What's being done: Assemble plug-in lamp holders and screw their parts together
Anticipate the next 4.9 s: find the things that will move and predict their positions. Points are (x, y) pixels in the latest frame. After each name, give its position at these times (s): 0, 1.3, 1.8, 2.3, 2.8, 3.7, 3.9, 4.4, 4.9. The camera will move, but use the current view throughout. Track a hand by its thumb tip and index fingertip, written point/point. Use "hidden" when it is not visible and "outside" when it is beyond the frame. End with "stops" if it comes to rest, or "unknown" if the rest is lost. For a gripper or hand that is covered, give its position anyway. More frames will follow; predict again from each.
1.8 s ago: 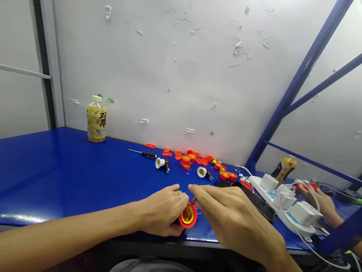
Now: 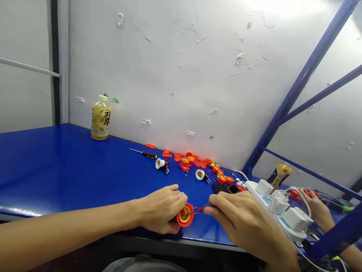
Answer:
red plug-in lamp holder: (185, 215) (185, 213) (185, 213) (185, 212) (185, 204) (187, 204) (188, 206) (186, 210) (186, 211)
small red-handled screwdriver: (201, 210) (203, 215) (199, 217) (195, 199) (192, 187) (190, 189) (190, 190) (191, 187) (193, 190)
left hand: (177, 225)/(179, 211) (177, 222)/(179, 212) (177, 221)/(179, 211) (179, 219)/(179, 212) (185, 211)/(177, 208) (189, 203)/(187, 196) (190, 196)/(186, 199) (191, 200)/(184, 205) (190, 203)/(184, 210)
right hand: (208, 208)/(218, 219) (210, 216)/(219, 226) (218, 225)/(210, 234) (196, 198)/(209, 213) (187, 179)/(190, 180) (184, 168)/(193, 179) (183, 167)/(193, 179) (197, 176)/(189, 179) (191, 177)/(201, 185)

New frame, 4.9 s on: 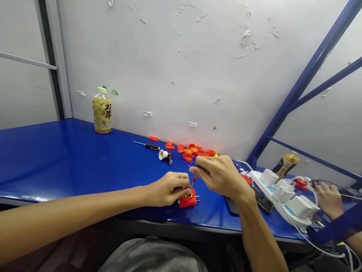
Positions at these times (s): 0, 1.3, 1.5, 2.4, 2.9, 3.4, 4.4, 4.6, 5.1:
small red-handled screwdriver: (194, 179) (189, 183) (190, 184) (192, 180) (199, 178) (202, 197) (205, 206) (205, 209) (206, 206)
left hand: (192, 191)/(186, 198) (187, 210)/(186, 197) (188, 210)/(188, 196) (188, 207)/(184, 194) (190, 205)/(189, 194) (184, 207)/(190, 200) (179, 205)/(185, 199) stops
right hand: (192, 167)/(202, 175) (194, 178)/(190, 181) (194, 177)/(194, 181) (187, 168)/(194, 173) (201, 169)/(200, 177) (198, 197)/(215, 208) (214, 211)/(211, 212) (212, 210)/(221, 224) (208, 204)/(219, 215)

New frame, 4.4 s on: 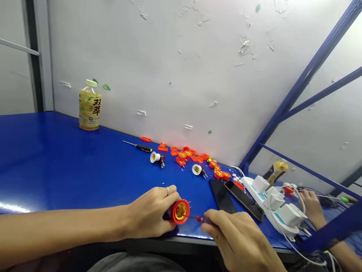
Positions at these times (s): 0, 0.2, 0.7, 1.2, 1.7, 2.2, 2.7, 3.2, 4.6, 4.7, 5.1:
red plug-in lamp holder: (180, 212) (180, 212) (179, 212) (179, 207) (181, 205) (185, 210) (184, 220) (183, 216) (189, 207) (191, 210) (193, 217)
small red-handled screwdriver: (199, 219) (199, 222) (201, 218) (197, 205) (193, 196) (193, 185) (189, 206) (193, 219) (198, 190) (198, 189) (207, 198)
left hand: (170, 215)/(177, 208) (171, 215)/(177, 209) (171, 214)/(177, 209) (176, 215)/(179, 206) (181, 220)/(187, 199) (179, 222)/(193, 198) (178, 222)/(187, 220) (180, 221)/(190, 208) (187, 214)/(183, 206) (189, 214)/(185, 203) (183, 227)/(198, 208)
right hand: (209, 226)/(206, 226) (207, 224)/(215, 239) (203, 217)/(214, 228) (204, 206)/(199, 202) (195, 181)/(208, 195) (190, 172)/(192, 178) (192, 209)/(183, 207) (195, 228)/(195, 229) (194, 184)/(196, 193) (197, 186)/(198, 196) (208, 194)/(204, 196)

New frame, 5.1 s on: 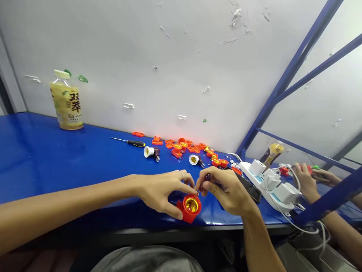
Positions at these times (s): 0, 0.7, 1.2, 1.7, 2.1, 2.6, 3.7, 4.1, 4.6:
red plug-in lamp holder: (190, 208) (192, 207) (192, 209) (192, 207) (191, 207) (191, 207) (193, 207) (188, 208) (176, 191)
small red-handled screwdriver: (201, 188) (205, 186) (201, 187) (197, 188) (198, 183) (199, 188) (203, 188) (211, 181) hidden
left hand: (180, 218)/(195, 198) (184, 217)/(188, 206) (184, 219)/(199, 196) (183, 219)/(197, 196) (183, 215)/(196, 194) (185, 215)/(190, 206) (184, 215)/(197, 195) (179, 216)/(198, 190) (157, 177)/(160, 175)
right hand: (203, 184)/(198, 186) (204, 184)/(202, 182) (207, 181)/(200, 181) (202, 178)/(198, 183) (202, 174)/(197, 163) (201, 185)/(192, 183) (207, 177)/(202, 178) (218, 168)/(216, 160) (195, 174)/(194, 168)

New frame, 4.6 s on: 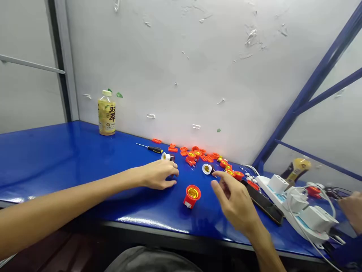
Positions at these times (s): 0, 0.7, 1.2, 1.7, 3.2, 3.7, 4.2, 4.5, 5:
red plug-in lamp holder: (192, 196) (228, 187) (225, 185) (216, 187) (216, 192) (208, 167) (189, 179) (189, 186) (190, 185)
small red-handled screwdriver: hidden hidden hidden hidden hidden hidden (213, 143) (206, 150) (203, 160)
left hand: (174, 181)/(177, 180) (181, 175)/(184, 179) (216, 170)/(216, 178) (211, 169)/(212, 173) (218, 175)/(217, 163) (217, 176)/(212, 167) (189, 182)/(195, 177) (189, 190)/(199, 182) (195, 187)/(197, 179)
right hand: (211, 182)/(210, 176) (238, 194)/(225, 180) (234, 193)/(223, 179) (225, 189)/(214, 181) (226, 186)/(209, 182) (217, 169)/(204, 169) (216, 131)/(210, 129) (215, 141)/(206, 149) (204, 148)/(201, 156)

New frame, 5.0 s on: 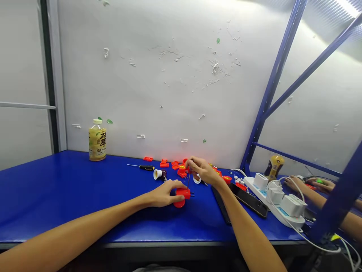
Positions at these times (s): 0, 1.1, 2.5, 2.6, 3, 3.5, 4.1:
left hand: (186, 198)/(188, 191) (185, 198)/(187, 190) (186, 198)/(188, 190) (186, 198)/(188, 190) (185, 198)/(187, 191) (185, 198)/(190, 181) (185, 198)/(191, 186)
right hand: (188, 161)/(188, 169) (188, 164)/(188, 167) (189, 161)/(187, 165) (189, 161)/(185, 162) (189, 162)/(188, 166) (189, 161)/(191, 169) (191, 162)/(188, 165)

